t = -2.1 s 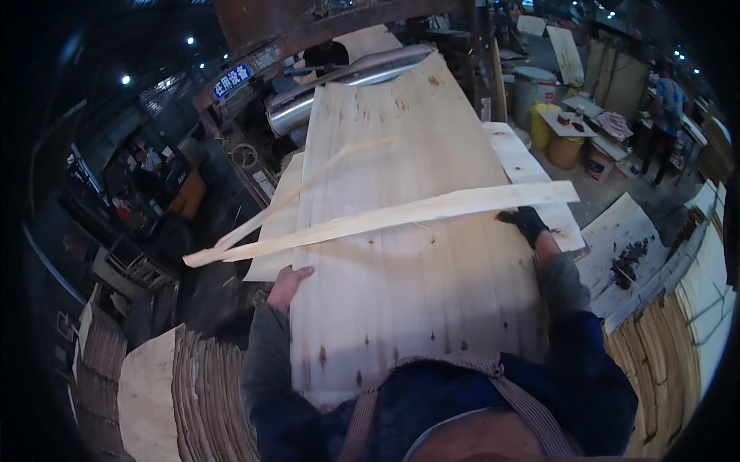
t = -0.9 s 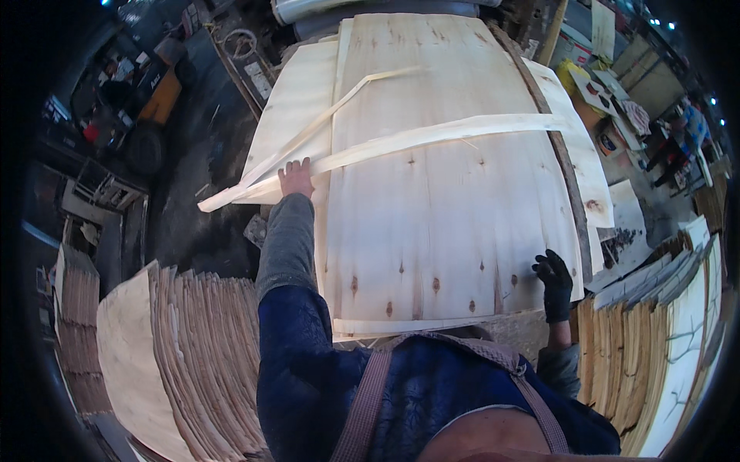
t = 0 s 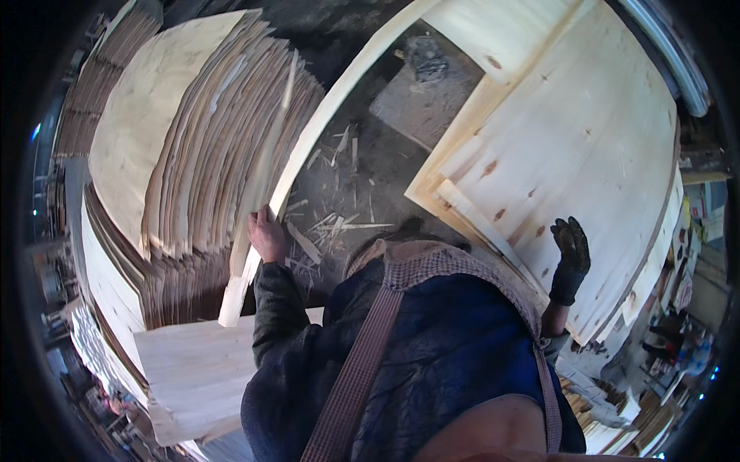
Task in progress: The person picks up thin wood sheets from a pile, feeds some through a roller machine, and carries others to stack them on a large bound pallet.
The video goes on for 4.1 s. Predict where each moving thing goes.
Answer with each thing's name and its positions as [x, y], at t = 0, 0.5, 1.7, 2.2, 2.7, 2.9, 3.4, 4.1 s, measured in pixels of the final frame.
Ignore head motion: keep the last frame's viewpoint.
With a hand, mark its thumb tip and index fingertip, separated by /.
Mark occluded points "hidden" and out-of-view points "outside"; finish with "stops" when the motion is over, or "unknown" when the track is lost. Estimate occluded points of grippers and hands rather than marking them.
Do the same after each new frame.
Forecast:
long split veneer strip: [310, 136] [371, 166] hidden hidden hidden hidden hidden hidden
veneer sheet with dark knots along one end: [572, 162] [586, 146] [645, 170] [666, 128] [701, 113] [701, 113] hidden hidden
pale veneer sheet with small knots: hidden hidden [522, 248] [522, 248] [620, 178] [623, 184] [642, 167] [669, 101]
left hand: [274, 215]/[266, 204] [378, 152]/[377, 131] [482, 130]/[482, 120] [474, 145]/[464, 113] [482, 130]/[488, 108] [499, 128]/[508, 100] [482, 116]/[483, 96] [468, 145]/[471, 126]
right hand: [567, 235]/[567, 224] [532, 254]/[527, 243] [586, 279]/[578, 281] [627, 189]/[623, 184] [565, 239]/[558, 221] [543, 282]/[538, 270] [568, 268]/[562, 268] [583, 193]/[577, 178]

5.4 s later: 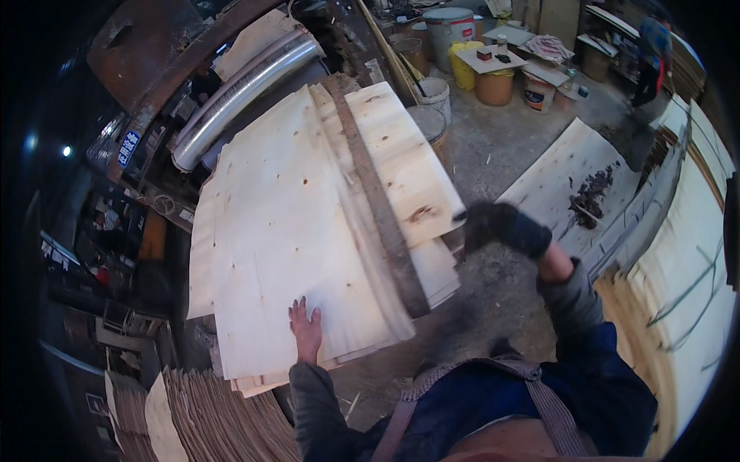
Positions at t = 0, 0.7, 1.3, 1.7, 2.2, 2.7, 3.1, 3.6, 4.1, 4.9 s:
left hand: [314, 317]/[301, 305] [323, 319]/[312, 316] [331, 107]/[320, 111] [365, 74]/[359, 79] [421, 82]/[416, 88] [488, 110]/[481, 119] [519, 138]/[512, 153] [513, 226]/[503, 244] [431, 346]/[420, 357] [376, 374]/[367, 371]
right hand: [477, 230]/[459, 225] [477, 71]/[468, 67] [441, 10]/[436, 5] [431, 18]/[426, 19] [430, 52]/[425, 55] [439, 65]/[434, 72] [429, 95]/[427, 105] [354, 184]/[335, 180] [362, 193]/[341, 187] [373, 266]/[358, 251]

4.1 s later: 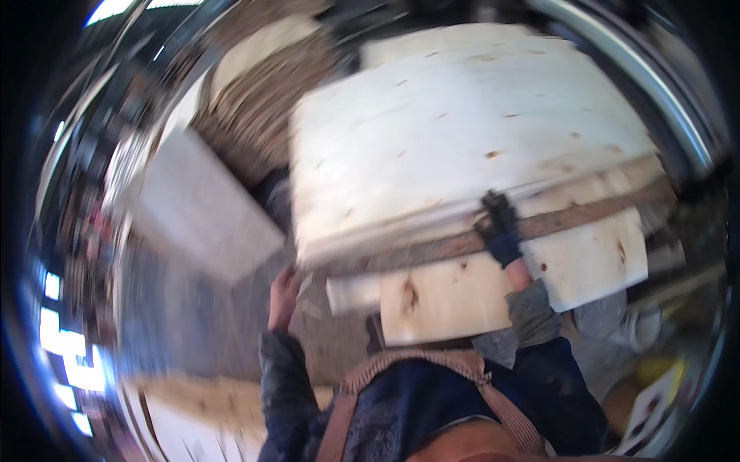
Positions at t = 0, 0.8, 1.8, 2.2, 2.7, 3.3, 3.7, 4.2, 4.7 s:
pale veneer sheet with small knots: [451, 133] [451, 133] [451, 133] [438, 139] [438, 139] [425, 136] [425, 129] [412, 118] [385, 97]
left hand: [297, 280]/[295, 270] [293, 233]/[301, 225] [289, 127]/[295, 117] [326, 111]/[331, 107] [331, 107]/[339, 108] [321, 113]/[327, 111] [327, 116]/[333, 111] [325, 105]/[335, 99] [305, 91]/[315, 88]
right hand: [477, 225]/[483, 199] [368, 238]/[385, 223] [359, 226]/[367, 217] [334, 264]/[342, 282] [330, 269]/[345, 275] [333, 275]/[343, 283] [333, 269]/[335, 276] [302, 197]/[307, 200] [308, 203]/[305, 200]

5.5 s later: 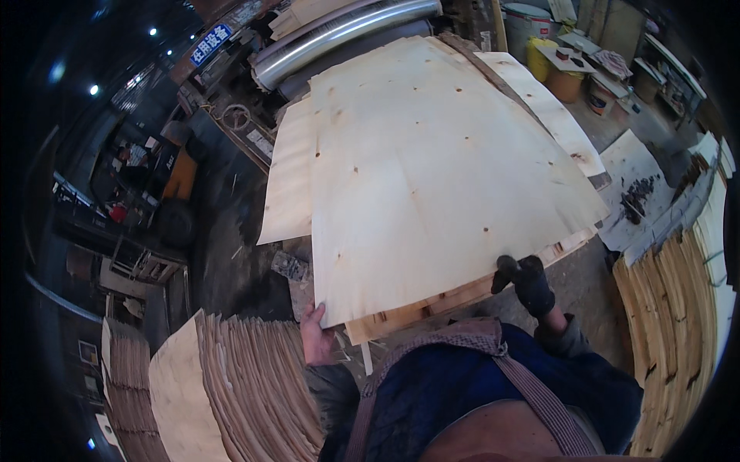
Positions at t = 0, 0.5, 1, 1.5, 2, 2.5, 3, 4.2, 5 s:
pale veneer sheet with small knots: [422, 167] [418, 153] [419, 133] [412, 128] [409, 106] [393, 97] [371, 67] hidden hidden
veneer sheet with reddish streaks: [428, 310] [428, 310] [428, 310] [428, 310] [428, 310] [428, 310] [420, 136] [402, 90] [349, 61]
veneer sheet with reddish streaks: hidden hidden hidden hidden hidden hidden hidden [437, 230] [424, 172]
left hand: [326, 304]/[323, 291] [353, 288]/[350, 275] [334, 286]/[330, 275] [333, 288]/[331, 282] [379, 294]/[361, 284] [380, 297]/[360, 285] [371, 288]/[359, 274] [378, 293]/[356, 283] [343, 278]/[332, 255]
right hand: [509, 258]/[504, 279] [531, 213]/[523, 213] [510, 232]/[504, 240] [495, 226]/[487, 235] [483, 184]/[478, 192] [459, 153]/[455, 155] [466, 230]/[455, 230] [441, 145]/[436, 144] [519, 276]/[513, 291]

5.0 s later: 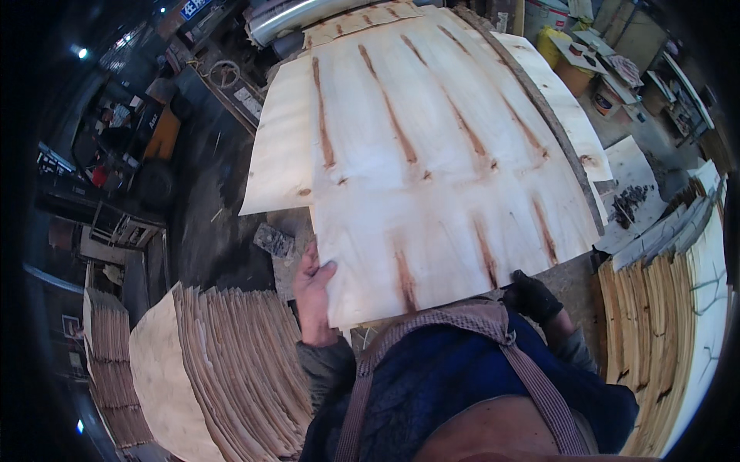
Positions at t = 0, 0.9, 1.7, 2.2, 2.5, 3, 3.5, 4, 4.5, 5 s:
veneer sheet with reddish streaks: [434, 156] [392, 48] [392, 48] hidden hidden hidden hidden hidden hidden hidden
veneer sheet with reddish streaks: hidden [437, 171] [430, 138] [408, 68] [390, 37] [390, 37] hidden hidden hidden hidden
mottled veneer sheet with notched edge: hidden hidden hidden [438, 211] [444, 170] [439, 155] [417, 102] [395, 49] [395, 49] hidden
tan grained veneer sheet: hidden hidden hidden hidden hidden hidden [437, 254] [444, 172] [437, 165] [423, 103]
left hand: [333, 266]/[321, 240] [363, 284]/[344, 261] [336, 266]/[325, 247] [368, 281]/[341, 266] [357, 283]/[341, 265] [344, 269]/[325, 239] [361, 282]/[335, 266] [354, 285]/[338, 268] [338, 274]/[326, 246] [363, 280]/[338, 264]
right hand: [516, 274]/[509, 288] [445, 180]/[432, 178] [497, 269]/[497, 266] [453, 129]/[443, 127] [448, 198]/[435, 196] [509, 279]/[499, 286] [469, 190]/[464, 188] [440, 198]/[428, 193] [504, 279]/[492, 289] [476, 205]/[472, 197]

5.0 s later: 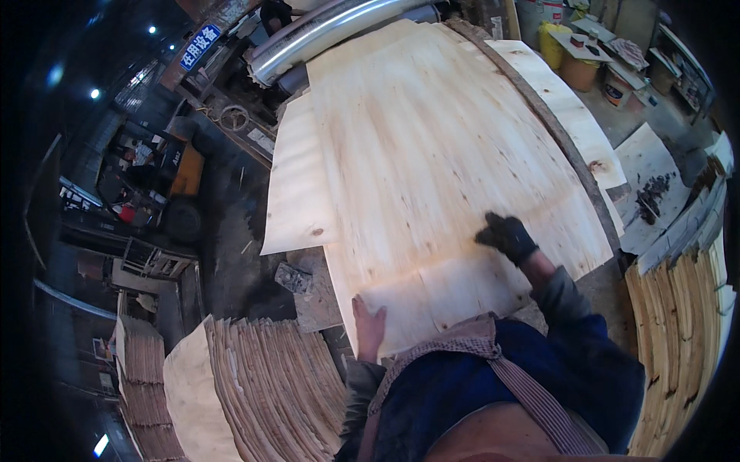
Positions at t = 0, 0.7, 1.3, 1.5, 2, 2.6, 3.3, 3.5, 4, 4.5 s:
tan grained veneer sheet: [416, 139] [382, 70] [382, 70] hidden hidden hidden hidden hidden hidden hidden
tan grained veneer sheet: [451, 289] [450, 198] [434, 180] [425, 143] [399, 84] [399, 84] hidden hidden hidden hidden
smooth white veneer sheet: hidden hidden [425, 334] [425, 334] [425, 334] [434, 199] [405, 108] [398, 91] [398, 91] hidden
white veneer sheet with brown patch: hidden hidden hidden hidden hidden hidden [449, 233] [449, 233] [422, 226] [419, 161]
left hand: [381, 308]/[356, 294] [375, 314]/[361, 288] [347, 303]/[335, 283] [376, 311]/[353, 298] [374, 316]/[359, 300] [352, 308]/[338, 280] [382, 314]/[355, 302] [376, 316]/[360, 301] [356, 308]/[340, 283] [352, 302]/[335, 289]
right hand: [486, 231]/[482, 222] [484, 288]/[469, 288] [514, 282]/[507, 294] [485, 237]/[484, 241] [453, 203]/[443, 201] [512, 323]/[507, 320] [456, 163]/[445, 162] [446, 188]/[436, 187] [504, 308]/[491, 312] [491, 251]/[486, 260]

